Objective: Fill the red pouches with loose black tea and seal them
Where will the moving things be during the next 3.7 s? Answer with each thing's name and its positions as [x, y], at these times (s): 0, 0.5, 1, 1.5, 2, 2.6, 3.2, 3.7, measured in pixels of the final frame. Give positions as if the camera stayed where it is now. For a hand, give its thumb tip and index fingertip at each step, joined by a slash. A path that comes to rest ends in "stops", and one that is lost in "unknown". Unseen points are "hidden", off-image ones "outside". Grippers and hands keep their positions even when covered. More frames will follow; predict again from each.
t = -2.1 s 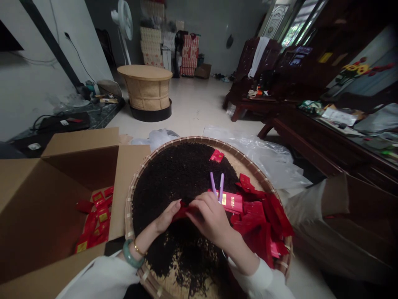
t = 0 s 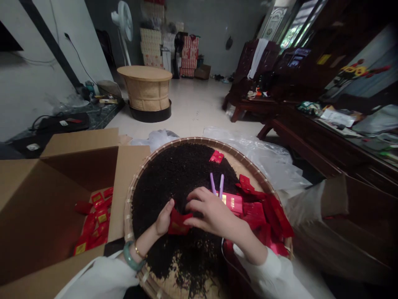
red tea pouch with gold label: [179, 223] [184, 220] [183, 220] [183, 220] [180, 212] [181, 219] [184, 219] [181, 220]
purple handheld heat sealer: [218, 187] [218, 187] [218, 187] [218, 187] [215, 182] [187, 200] stops
left hand: [173, 198]/[189, 206] [187, 197]/[194, 204] [195, 219]/[195, 209] [195, 219]/[196, 211] [192, 207]/[192, 201] [196, 212]/[192, 205] [195, 228]/[196, 215] [194, 214]/[195, 213]
right hand: [184, 224]/[185, 214] [187, 198]/[189, 194] [186, 199]/[189, 201] [191, 192]/[189, 195] [216, 189]/[222, 176] [189, 205]/[186, 201] [191, 199]/[188, 202] [189, 200]/[187, 201]

